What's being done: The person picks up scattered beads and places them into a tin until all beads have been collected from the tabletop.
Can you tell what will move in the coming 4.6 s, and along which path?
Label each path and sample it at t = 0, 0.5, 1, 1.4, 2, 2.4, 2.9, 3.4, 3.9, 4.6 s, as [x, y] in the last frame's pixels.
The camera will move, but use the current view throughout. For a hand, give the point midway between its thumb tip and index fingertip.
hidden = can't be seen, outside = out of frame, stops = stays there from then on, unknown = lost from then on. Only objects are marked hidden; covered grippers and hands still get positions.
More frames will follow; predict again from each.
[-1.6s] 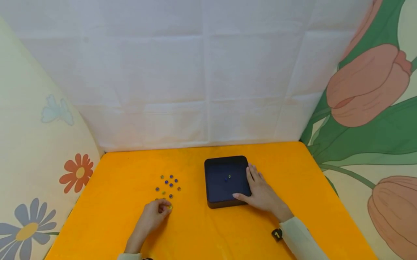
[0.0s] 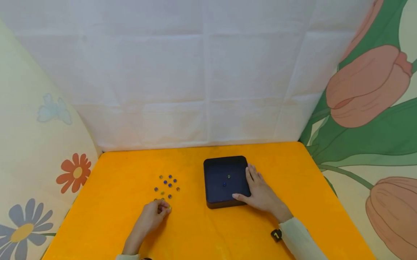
yellow-green glass bead: [168, 209] [173, 205] [180, 197] [189, 188] [199, 178] [204, 171] [209, 166] [215, 163] [229, 163] [229, 158]
left hand: [163, 209] [166, 204] [175, 197] [184, 187] [195, 176] [201, 172] [207, 168] [214, 164] [223, 161] [228, 157]

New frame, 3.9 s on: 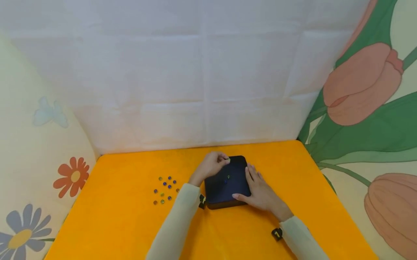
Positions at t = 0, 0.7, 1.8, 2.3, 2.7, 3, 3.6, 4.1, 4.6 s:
yellow-green glass bead: [228, 160] [230, 156] [220, 170] stops
left hand: [222, 161] [227, 157] [230, 157] [228, 155] [222, 159] [212, 163] [178, 173] [157, 189] [145, 198]

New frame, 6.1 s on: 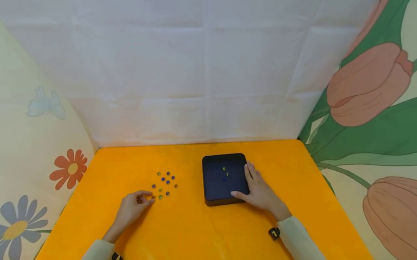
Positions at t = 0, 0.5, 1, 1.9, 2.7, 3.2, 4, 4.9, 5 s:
dark glass bead: [153, 197] [154, 197] [155, 192] [167, 181] [182, 172] [191, 167] [207, 161] [223, 156] [224, 155]
left hand: [147, 198] [148, 197] [148, 192] [161, 182] [176, 173] [185, 168] [202, 162] [217, 157] [218, 156]

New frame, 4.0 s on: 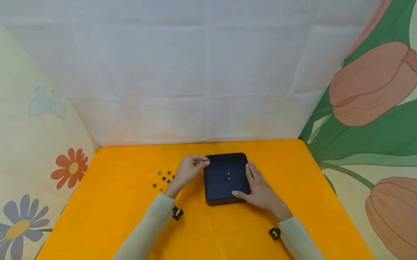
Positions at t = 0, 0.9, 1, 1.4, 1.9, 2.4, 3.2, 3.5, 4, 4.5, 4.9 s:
dark glass bead: [208, 160] [224, 155] [225, 155] [231, 152] [236, 150] [239, 153] [231, 174] stops
left hand: [202, 161] [218, 157] [219, 156] [224, 153] [227, 151] [231, 153] [233, 154] [233, 156] [221, 163] [200, 167] [185, 176]

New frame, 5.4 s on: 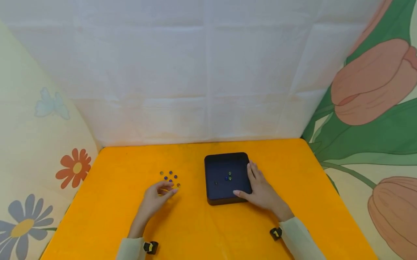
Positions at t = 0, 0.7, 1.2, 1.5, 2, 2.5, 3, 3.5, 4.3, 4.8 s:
green glass bead: [163, 196] [163, 196] [163, 196] [163, 196] [163, 197] [163, 197] [164, 198] [163, 197] [165, 194] [170, 189]
left hand: [168, 188] [159, 196] [157, 197] [156, 197] [156, 198] [157, 197] [156, 198] [157, 198] [158, 194] [163, 188]

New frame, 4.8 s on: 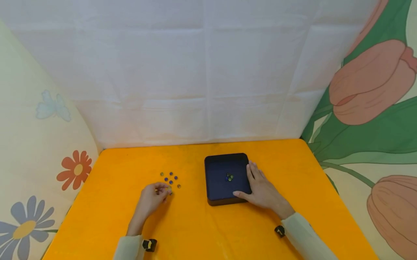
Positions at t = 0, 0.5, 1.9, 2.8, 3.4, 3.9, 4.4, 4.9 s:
green glass bead: [170, 190] [178, 178] [204, 161] [223, 154] [233, 152] [238, 155] [238, 158] [238, 172]
left hand: [163, 189] [172, 179] [199, 162] [216, 155] [227, 153] [232, 156] [231, 157] [229, 153]

